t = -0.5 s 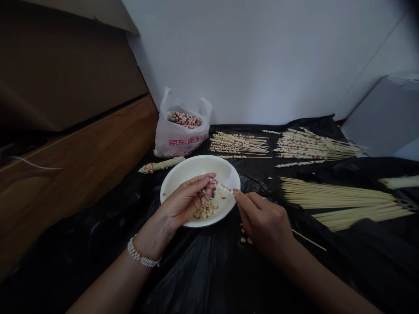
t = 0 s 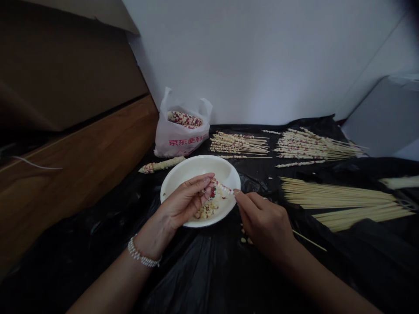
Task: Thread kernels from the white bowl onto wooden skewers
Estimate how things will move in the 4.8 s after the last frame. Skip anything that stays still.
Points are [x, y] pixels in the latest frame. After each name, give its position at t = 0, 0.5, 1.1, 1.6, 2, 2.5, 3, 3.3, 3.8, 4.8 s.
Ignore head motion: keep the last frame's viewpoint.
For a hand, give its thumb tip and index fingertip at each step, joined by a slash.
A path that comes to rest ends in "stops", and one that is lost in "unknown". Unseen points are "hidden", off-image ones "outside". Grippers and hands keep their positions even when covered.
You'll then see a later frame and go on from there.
wooden skewer threaded with kernels: [230, 191] [230, 192] [230, 193] [229, 193] [229, 196] [234, 194] [224, 194] [207, 201] [212, 199] [206, 207]
handful of corn kernels: [201, 193] hidden hidden hidden hidden [183, 181] [185, 179] [183, 181] [192, 184] [180, 184]
left hand: [209, 182]/[213, 175] [210, 183]/[213, 176] [213, 186]/[215, 179] [210, 181]/[211, 177] [210, 182]/[210, 178] [187, 170]/[187, 164] [180, 162]/[189, 162] [178, 163]/[185, 170] [186, 163]/[201, 170] [176, 167]/[178, 173]
right hand: [241, 202]/[233, 192] [241, 203]/[233, 193] [239, 205]/[231, 195] [237, 205]/[230, 189] [236, 206]/[230, 187] [250, 208]/[241, 186] [241, 208]/[250, 226] [225, 224]/[222, 237] [228, 224]/[224, 235] [225, 233]/[223, 244]

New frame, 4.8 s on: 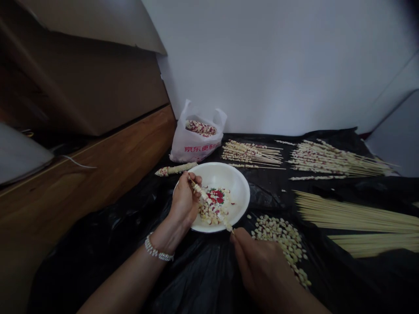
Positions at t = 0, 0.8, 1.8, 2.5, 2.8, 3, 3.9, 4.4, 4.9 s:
wooden skewer threaded with kernels: [219, 214] [242, 202] [245, 200] stops
handful of corn kernels: [194, 189] [210, 197] [209, 194] [210, 193] [209, 194] [209, 194] [209, 196] [212, 202] [209, 194]
left hand: [192, 172]/[193, 178] [214, 180]/[219, 179] [214, 185]/[218, 180] [214, 186]/[218, 177] [215, 185]/[217, 176] [214, 184]/[216, 174] [215, 184]/[218, 178] [223, 190]/[224, 185] [216, 192]/[219, 178]
right hand: [238, 242]/[234, 253] [254, 216]/[249, 201] [255, 211]/[249, 200] [258, 216]/[248, 201] stops

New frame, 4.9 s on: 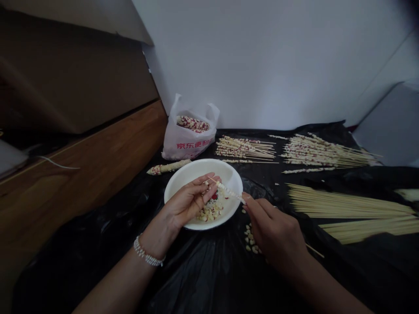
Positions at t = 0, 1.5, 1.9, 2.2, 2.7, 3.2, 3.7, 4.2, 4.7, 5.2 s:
left hand: [209, 189]/[212, 175] [206, 179]/[208, 172] [208, 183]/[208, 171] [206, 179]/[208, 172] [206, 180]/[207, 173] [207, 181]/[205, 174] [206, 178]/[210, 173] [212, 183]/[215, 178] [210, 192]/[213, 174] [207, 180]/[209, 175]

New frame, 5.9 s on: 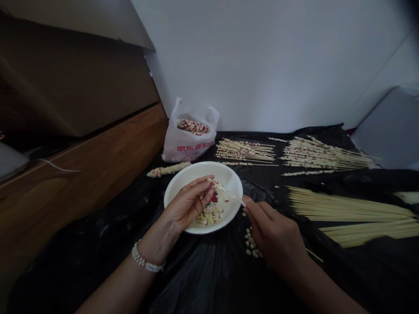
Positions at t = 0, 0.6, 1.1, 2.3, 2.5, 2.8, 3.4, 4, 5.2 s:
left hand: [210, 185]/[212, 177] [209, 184]/[209, 177] [206, 183]/[208, 177] [210, 185]/[211, 180] [212, 187]/[213, 183] [205, 188]/[210, 175] [203, 191]/[204, 172] [201, 181]/[204, 175] [205, 184]/[211, 176]

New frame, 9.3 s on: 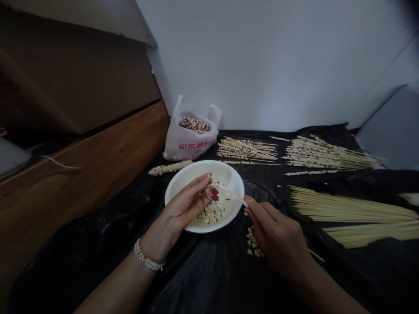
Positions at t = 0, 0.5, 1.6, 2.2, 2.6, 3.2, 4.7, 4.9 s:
left hand: [209, 181]/[210, 175] [209, 182]/[210, 176] [211, 181]/[215, 179] [205, 184]/[208, 173] [197, 176]/[209, 174] [201, 177]/[205, 176] [206, 180]/[210, 175] [207, 180]/[209, 175]

